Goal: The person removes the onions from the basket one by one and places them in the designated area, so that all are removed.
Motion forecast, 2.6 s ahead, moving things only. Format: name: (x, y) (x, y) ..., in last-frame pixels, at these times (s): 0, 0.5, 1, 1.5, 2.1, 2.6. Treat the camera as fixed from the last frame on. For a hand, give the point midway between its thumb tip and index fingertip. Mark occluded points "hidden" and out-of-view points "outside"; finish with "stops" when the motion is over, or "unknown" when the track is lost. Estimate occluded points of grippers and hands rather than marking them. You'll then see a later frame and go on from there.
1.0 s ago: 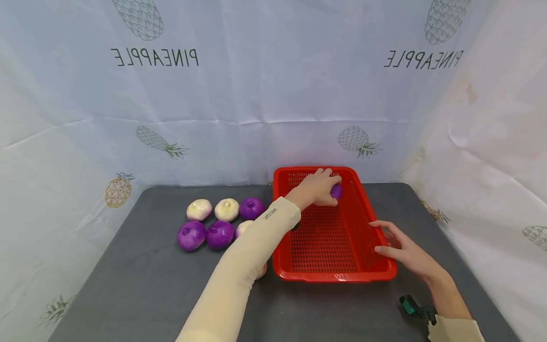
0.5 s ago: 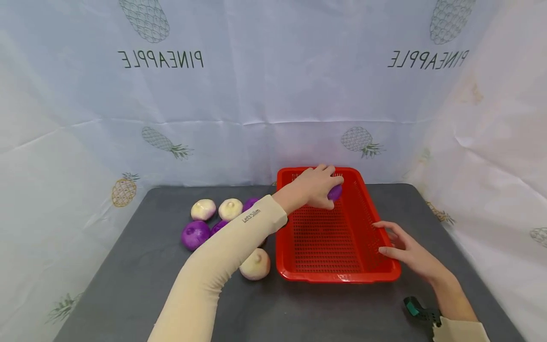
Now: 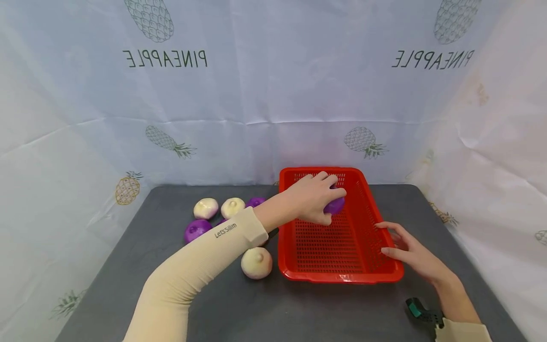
purple onion: (332, 201) (327, 208) (292, 218) (252, 220) (221, 241) (226, 260)
left hand: (339, 208) (331, 219) (296, 227) (257, 226) (226, 245) (230, 265)

